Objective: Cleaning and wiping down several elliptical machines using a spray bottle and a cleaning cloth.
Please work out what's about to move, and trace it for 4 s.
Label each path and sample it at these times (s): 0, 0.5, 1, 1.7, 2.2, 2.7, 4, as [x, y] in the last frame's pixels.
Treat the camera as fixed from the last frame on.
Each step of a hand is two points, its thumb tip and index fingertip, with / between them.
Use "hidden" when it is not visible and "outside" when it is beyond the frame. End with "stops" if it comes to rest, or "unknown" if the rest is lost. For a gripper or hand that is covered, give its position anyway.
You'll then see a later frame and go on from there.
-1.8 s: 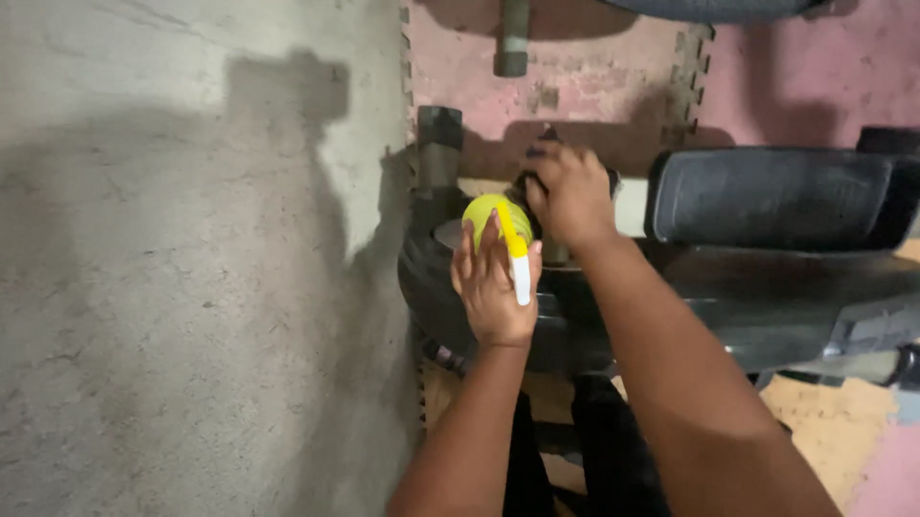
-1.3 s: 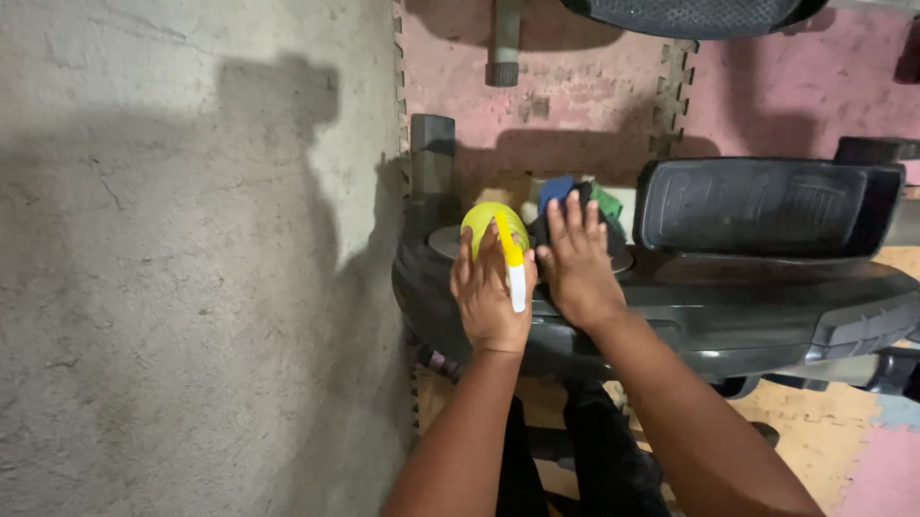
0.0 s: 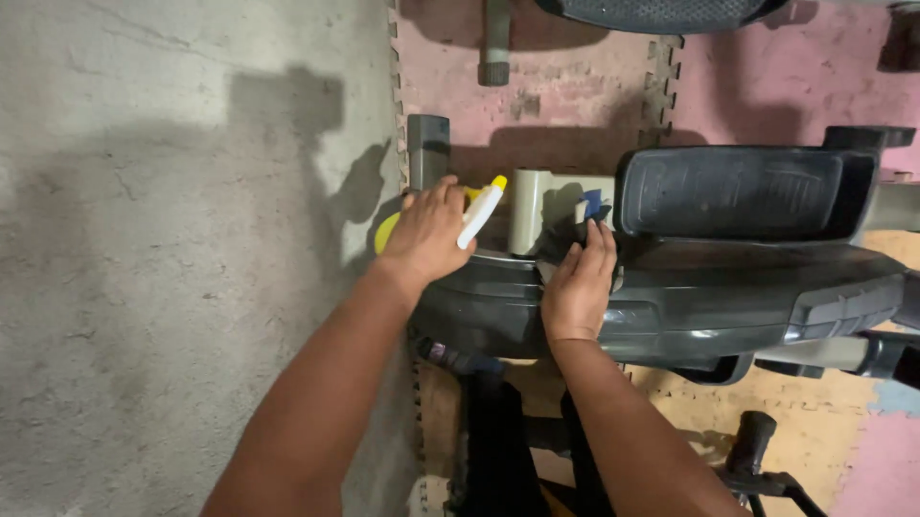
yellow spray bottle with white trigger head: [428, 227] [428, 247] [434, 236] [504, 220] [576, 230] [457, 232] [476, 223]
dark cleaning cloth with blue and green patches: [584, 227] [580, 227] [578, 227] hidden hidden [566, 234] [538, 221]
left hand: [466, 239]/[457, 191] [484, 264]/[489, 245] [496, 251]/[498, 225] [559, 264]/[575, 233] [624, 293]/[666, 234] [479, 230]/[450, 195] [503, 232]/[480, 215]
right hand: [576, 246]/[593, 222] [576, 245]/[592, 221] [572, 244]/[586, 221] [532, 268]/[547, 250] [529, 280]/[552, 245] [548, 252]/[552, 234] [526, 255]/[516, 235]

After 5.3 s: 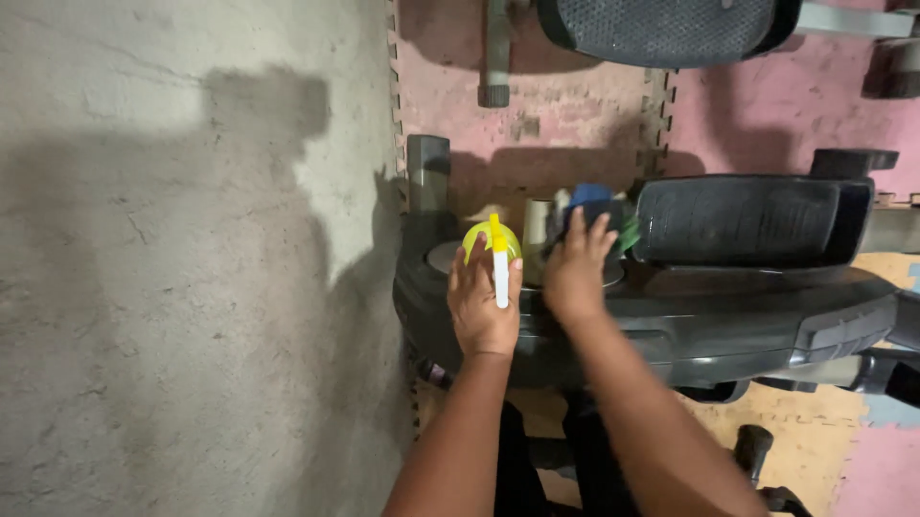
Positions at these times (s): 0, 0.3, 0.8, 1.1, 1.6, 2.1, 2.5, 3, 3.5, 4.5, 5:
dark cleaning cloth with blue and green patches: [591, 218] [567, 216] [592, 221] [599, 250] [557, 218] [564, 217] [594, 210] [649, 189] [644, 219] [604, 272] [659, 293]
right hand: [557, 249]/[576, 213] [526, 252]/[548, 209] [568, 268]/[568, 224] [600, 273]/[598, 239] [512, 233]/[511, 203] [516, 222]/[520, 199] [582, 255]/[567, 223] [603, 209]/[616, 177] [601, 243]/[626, 205] [605, 260]/[602, 247] [650, 292]/[644, 310]

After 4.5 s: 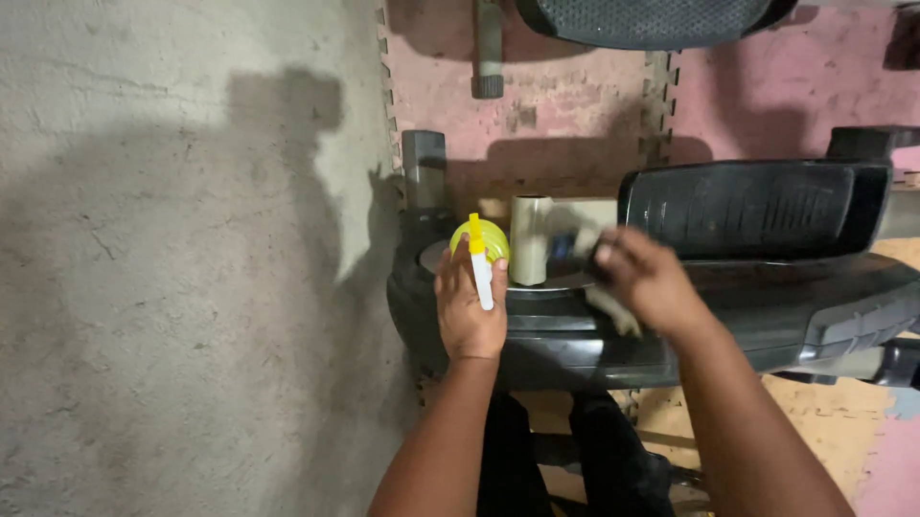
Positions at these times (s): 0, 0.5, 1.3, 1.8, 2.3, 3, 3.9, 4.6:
yellow spray bottle with white trigger head: [480, 250] [479, 245] [477, 245] [476, 247] [485, 251] [655, 311] [671, 296] [663, 290]
dark cleaning cloth with blue and green patches: [595, 263] [655, 282] [627, 306] [621, 291] [725, 283] [828, 287] [817, 294] [742, 292]
left hand: [501, 259]/[467, 234] [497, 259]/[476, 247] [498, 257]/[470, 236] [497, 255]/[468, 237] [499, 260]/[483, 249] [671, 365]/[665, 346] [689, 337]/[696, 334] [678, 350]/[700, 332]
right hand: [596, 250]/[593, 237] [646, 282]/[642, 300] [608, 341]/[617, 303] [613, 293]/[615, 296] [701, 288]/[704, 277] [782, 291]/[786, 274] [781, 291]/[806, 274] [694, 322]/[706, 286]

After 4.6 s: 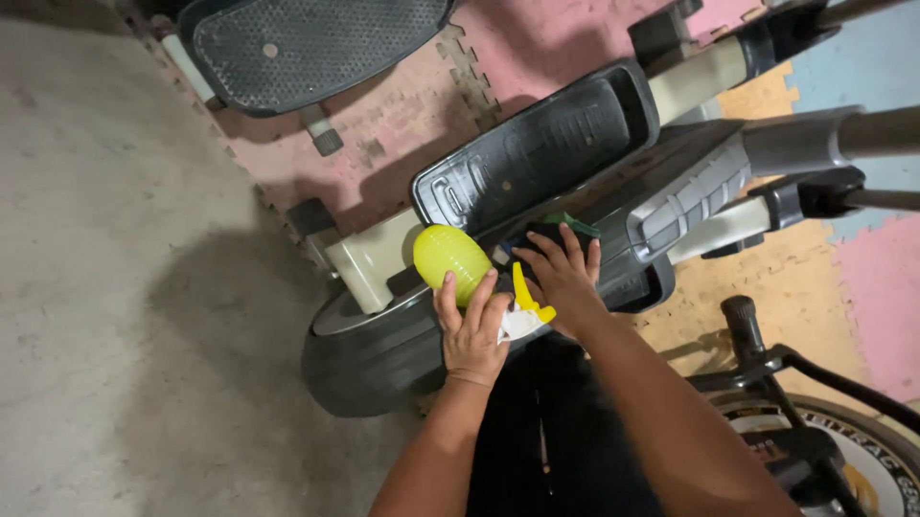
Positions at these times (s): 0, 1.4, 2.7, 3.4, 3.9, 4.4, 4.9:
yellow spray bottle with white trigger head: [464, 277] [485, 242] [494, 233] stops
dark cleaning cloth with blue and green patches: [549, 241] [686, 144] [586, 212] [686, 193] [718, 166] [667, 223] [650, 271]
left hand: [504, 320]/[505, 299] [533, 270]/[512, 267] [539, 263]/[521, 262] [536, 264]/[528, 259] [541, 265]/[533, 259] [535, 267]/[527, 255] [529, 267]/[524, 249]
right hand: [525, 284]/[518, 250] [675, 140]/[672, 135] [567, 229]/[585, 228] [668, 211]/[691, 190] [715, 166]/[733, 158] [660, 224]/[693, 214] [679, 250]/[653, 251]

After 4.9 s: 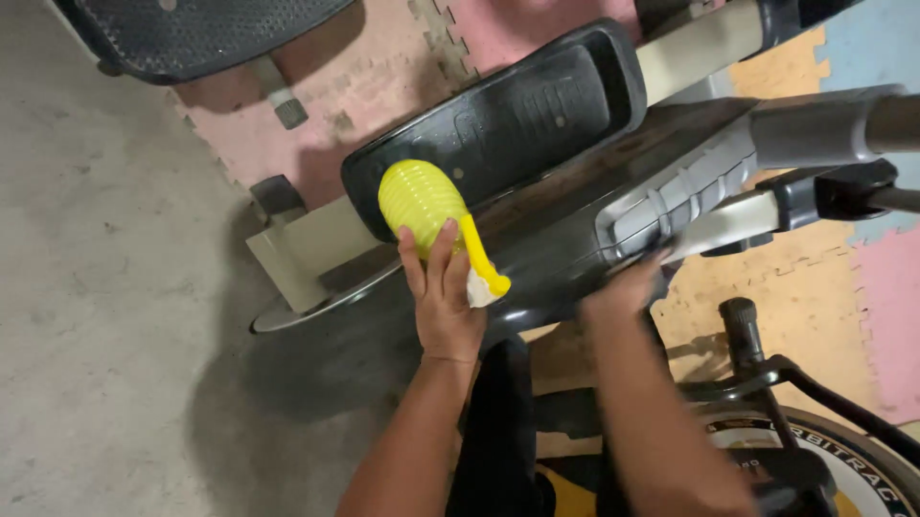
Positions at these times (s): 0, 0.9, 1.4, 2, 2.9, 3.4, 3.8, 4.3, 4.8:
yellow spray bottle with white trigger head: [434, 227] [303, 263] [310, 251] [319, 253] [320, 250] [328, 254] [329, 251] [323, 250] [350, 226]
dark cleaning cloth with blue and green patches: [635, 270] [607, 110] [389, 151] [540, 121] [499, 91] [416, 108] [381, 147] [519, 105] [629, 129]
left hand: [479, 267]/[464, 248] [368, 288]/[337, 264] [377, 281]/[353, 278] [380, 280]/[362, 269] [380, 281]/[368, 264] [388, 280]/[377, 274] [390, 277]/[378, 271] [383, 286]/[370, 275] [406, 269]/[384, 250]
right hand: [668, 249]/[642, 247] [600, 142]/[623, 115] [400, 201]/[382, 158] [538, 152]/[535, 132] [511, 118]/[512, 90] [426, 136]/[413, 101] [398, 205]/[370, 163] [537, 147]/[512, 123] [633, 166]/[644, 139]

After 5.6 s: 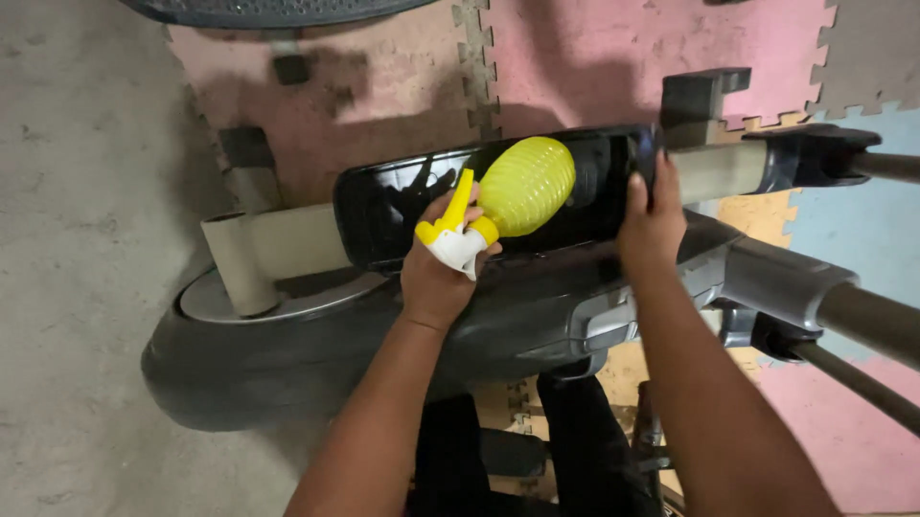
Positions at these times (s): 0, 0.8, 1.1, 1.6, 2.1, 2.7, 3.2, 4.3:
yellow spray bottle with white trigger head: [509, 201] [545, 214] [545, 214] [613, 173] [617, 153] [587, 340] [613, 326] [618, 322]
dark cleaning cloth with blue and green patches: [647, 158] [560, 135] [576, 120] [663, 144] [645, 186] [657, 241] [700, 254] [718, 216]
left hand: [496, 248]/[484, 218] [411, 215]/[367, 180] [406, 212]/[370, 177] [533, 185]/[458, 122] [615, 183]/[563, 137] [591, 367]/[581, 358] [607, 362]/[622, 354] [604, 356]/[629, 355]
right hand: [636, 181]/[662, 153] [549, 149]/[551, 128] [577, 142]/[576, 117] [615, 186]/[659, 141] [615, 223]/[653, 192] [643, 294]/[644, 254] [680, 260]/[695, 243] [716, 237]/[721, 223]

